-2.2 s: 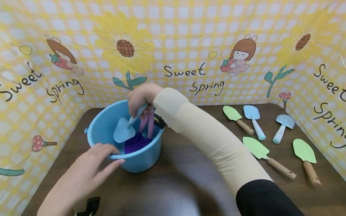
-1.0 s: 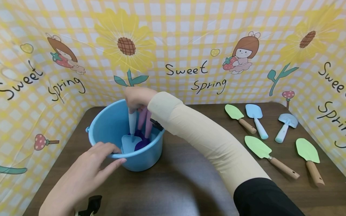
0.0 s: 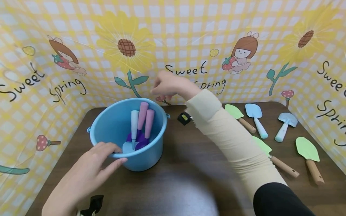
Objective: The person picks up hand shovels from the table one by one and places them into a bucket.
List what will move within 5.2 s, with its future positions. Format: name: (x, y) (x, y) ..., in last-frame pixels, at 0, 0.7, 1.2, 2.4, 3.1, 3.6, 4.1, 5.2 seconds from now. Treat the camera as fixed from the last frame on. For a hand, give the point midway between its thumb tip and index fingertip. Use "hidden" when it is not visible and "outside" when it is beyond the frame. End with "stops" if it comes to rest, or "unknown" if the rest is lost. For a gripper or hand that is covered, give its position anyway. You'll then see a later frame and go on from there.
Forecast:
right hand: (147, 94) (194, 93) (216, 98) (235, 101) (233, 111) (235, 115) (234, 123) (231, 122)

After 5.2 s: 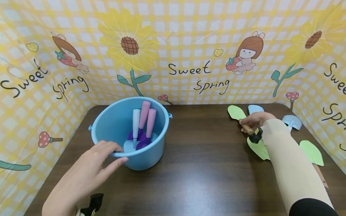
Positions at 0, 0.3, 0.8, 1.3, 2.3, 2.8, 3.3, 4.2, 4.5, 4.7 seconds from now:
green shovel with wooden handle: (241, 120) (241, 120) (241, 120) (241, 120) (236, 112) (228, 106) (217, 98) (195, 95) (181, 98) (173, 101)
right hand: (233, 123) (232, 123) (232, 122) (232, 123) (228, 116) (221, 110) (212, 104) (192, 101) (181, 103) (173, 106)

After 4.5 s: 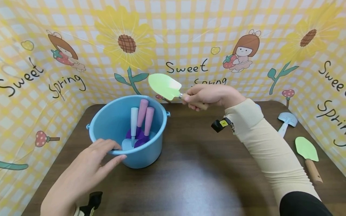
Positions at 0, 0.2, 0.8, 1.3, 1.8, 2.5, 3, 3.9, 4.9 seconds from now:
green shovel with wooden handle: (179, 95) (170, 99) (150, 105) (138, 116) (134, 120) (136, 126) (141, 131) (148, 138) (148, 138)
right hand: (179, 101) (170, 104) (155, 110) (142, 113) (136, 116) (136, 118) unknown

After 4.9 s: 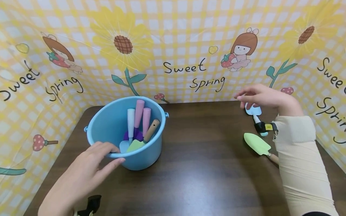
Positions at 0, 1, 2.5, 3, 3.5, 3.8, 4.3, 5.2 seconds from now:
green shovel with wooden handle: (268, 155) (268, 155) hidden hidden hidden (268, 149) (268, 147) (267, 138)
right hand: (229, 98) (266, 132) unknown

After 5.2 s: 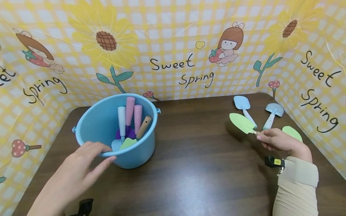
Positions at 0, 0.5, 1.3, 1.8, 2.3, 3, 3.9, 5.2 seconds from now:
green shovel with wooden handle: (255, 132) (252, 124) (241, 119) (229, 119) (212, 114) (195, 113) (171, 103) (134, 103)
right hand: (253, 139) (247, 132) (237, 127) (226, 127) (212, 122) (195, 120) (174, 110) (142, 104)

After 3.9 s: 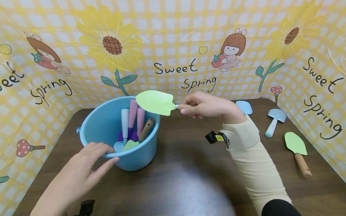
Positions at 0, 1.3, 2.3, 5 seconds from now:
green shovel with wooden handle: (174, 106) (138, 105) (122, 120) (125, 138)
right hand: (177, 113) (146, 106) (127, 120) (121, 125)

